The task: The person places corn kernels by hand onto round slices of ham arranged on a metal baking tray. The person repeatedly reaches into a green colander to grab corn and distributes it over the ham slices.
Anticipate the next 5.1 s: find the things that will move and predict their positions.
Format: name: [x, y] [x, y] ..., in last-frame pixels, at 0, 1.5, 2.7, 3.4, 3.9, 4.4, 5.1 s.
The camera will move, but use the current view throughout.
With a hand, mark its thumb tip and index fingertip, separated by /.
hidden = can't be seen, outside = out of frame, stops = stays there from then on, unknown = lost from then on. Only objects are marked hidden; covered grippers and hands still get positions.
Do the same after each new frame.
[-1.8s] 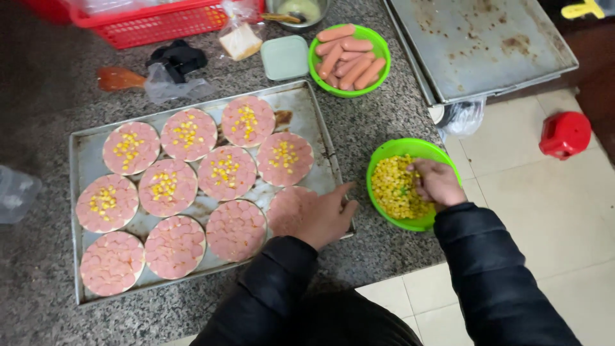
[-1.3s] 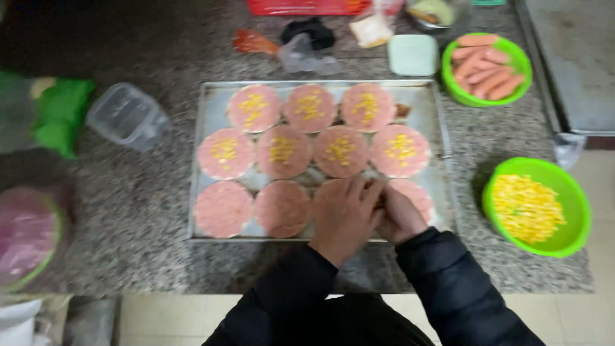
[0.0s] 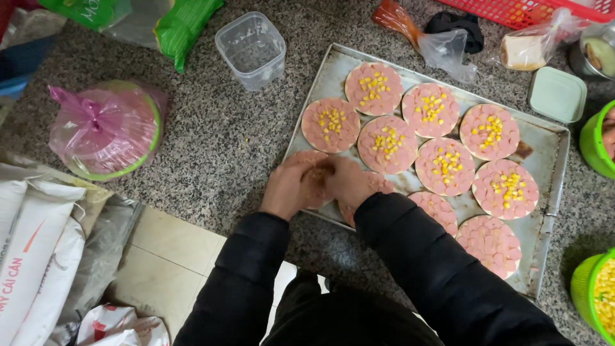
left hand: [314, 170]/[318, 167] [304, 187]/[309, 174] [304, 190]/[311, 177] [299, 186]/[300, 168] [286, 174]/[285, 170] [304, 184]/[291, 166] [311, 197]/[310, 178]
right hand: [323, 169]/[319, 166] [337, 176]/[328, 172] [339, 180]/[330, 172] [334, 162]/[331, 163] [340, 178]/[336, 181] [344, 177]/[341, 180] [328, 187]/[325, 183]

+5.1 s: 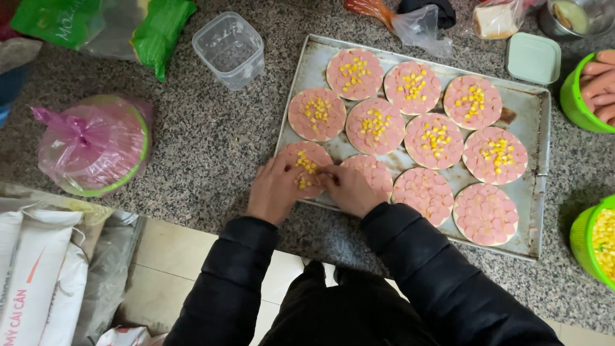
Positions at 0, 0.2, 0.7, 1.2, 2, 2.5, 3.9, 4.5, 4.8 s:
handful of corn kernels: hidden hidden hidden hidden hidden outside [360, 181] stops
left hand: [305, 188]/[302, 170] [299, 184]/[299, 169] [443, 196]/[453, 190] [601, 246]/[570, 218] [584, 250]/[565, 233] [553, 245]/[547, 233] [366, 174]/[371, 167] [351, 182]/[353, 173] [348, 188]/[350, 186]
right hand: [320, 177]/[317, 173] [331, 175]/[327, 171] [468, 197]/[457, 200] [595, 215]/[598, 209] [604, 210]/[592, 219] outside [366, 173]/[358, 166] [372, 183]/[363, 175] [374, 183]/[367, 172]

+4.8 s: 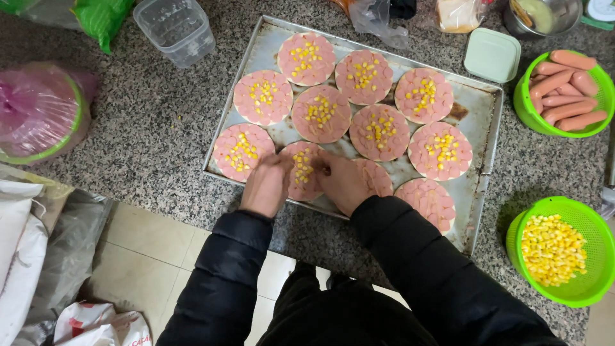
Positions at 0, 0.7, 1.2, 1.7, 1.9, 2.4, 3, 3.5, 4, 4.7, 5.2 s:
handful of corn kernels: hidden hidden hidden hidden hidden hidden hidden hidden [552, 238] [368, 188] [361, 188]
left hand: [287, 174]/[292, 172] [289, 171]/[299, 163] [287, 172]/[294, 156] [283, 164]/[296, 153] [281, 172]/[294, 159] [342, 183]/[353, 169] [512, 247]/[491, 217] [512, 246]/[498, 216] [528, 241]/[521, 226] [372, 191]/[371, 180] [357, 176]/[366, 169]
right hand: [316, 171]/[312, 160] [313, 172]/[309, 168] [321, 172]/[314, 168] [308, 169]/[305, 161] [321, 160]/[313, 154] [337, 174]/[332, 176] [527, 242]/[532, 246] [514, 223]/[512, 232] [542, 214]/[522, 219] [356, 191]/[351, 191] [370, 179]/[362, 176]

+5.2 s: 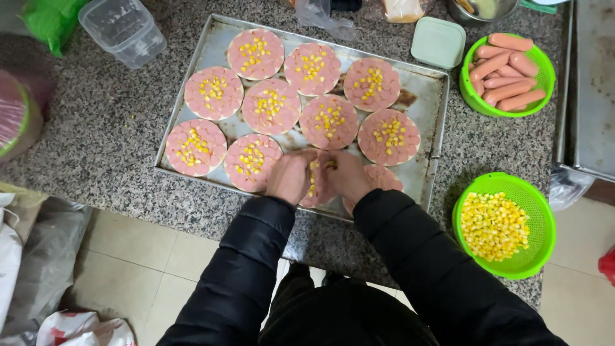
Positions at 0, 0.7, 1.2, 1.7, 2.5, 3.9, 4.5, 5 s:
left hand: [311, 166]/[320, 158] [304, 177]/[311, 168] [307, 179]/[312, 170] [306, 185]/[313, 178] [343, 190]/[351, 183] [313, 180]/[312, 180] stops
right hand: [326, 169]/[320, 167] [328, 171]/[322, 174] [327, 172]/[322, 169] [327, 173]/[321, 171] [429, 191]/[429, 187] [312, 185]/[312, 184] [322, 182]/[324, 182] [328, 180]/[325, 182]

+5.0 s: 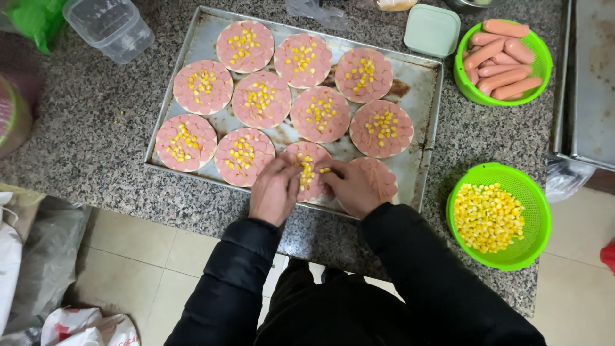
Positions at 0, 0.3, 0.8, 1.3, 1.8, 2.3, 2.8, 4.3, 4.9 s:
handful of corn kernels: hidden hidden hidden hidden hidden [449, 200] [373, 189] [366, 186] [367, 186]
left hand: [299, 176]/[304, 171] [365, 199]/[367, 188] [443, 217]/[430, 192] [445, 220]/[442, 189] [435, 218]/[429, 203] [434, 201]/[435, 183] [379, 196]/[381, 180] [353, 188]/[364, 177] [352, 179]/[364, 176]
right hand: [319, 174]/[316, 176] [356, 183]/[352, 191] [477, 197]/[479, 196] [447, 194]/[446, 204] [471, 191]/[463, 208] [447, 177]/[427, 184] [369, 189]/[366, 187] [377, 186]/[370, 175] [380, 176]/[371, 171]

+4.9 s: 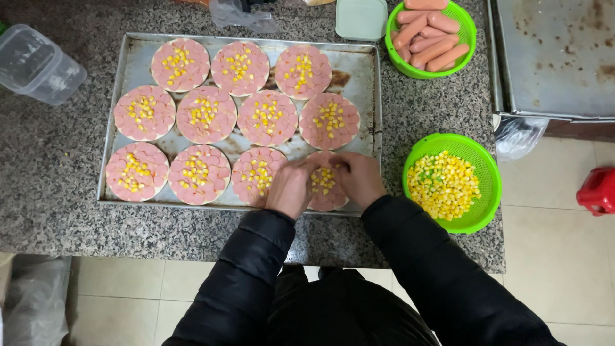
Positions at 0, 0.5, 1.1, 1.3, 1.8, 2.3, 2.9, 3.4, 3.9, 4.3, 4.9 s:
green colander of corn: [452, 183] [452, 183] [452, 183] [452, 183] [452, 183] [452, 183] [452, 183] [445, 182] [460, 165] [404, 157] [273, 145]
left hand: [308, 175]/[320, 169] [310, 173]/[322, 160] [320, 184]/[325, 173] [316, 183]/[321, 172] [321, 198]/[329, 189] [310, 189]/[318, 178] [332, 194]/[331, 169] [358, 182]/[366, 169] [383, 180]/[388, 163] [368, 189]/[355, 165] [226, 176]/[222, 150]
right hand: [338, 166]/[329, 163] [352, 174]/[341, 167] [341, 180]/[335, 176] [344, 178]/[335, 172] [343, 178]/[336, 173] [342, 184]/[334, 178] [395, 177]/[390, 169] [466, 210]/[470, 201] [490, 197]/[497, 178] [436, 181]/[438, 165] [310, 164]/[313, 146]

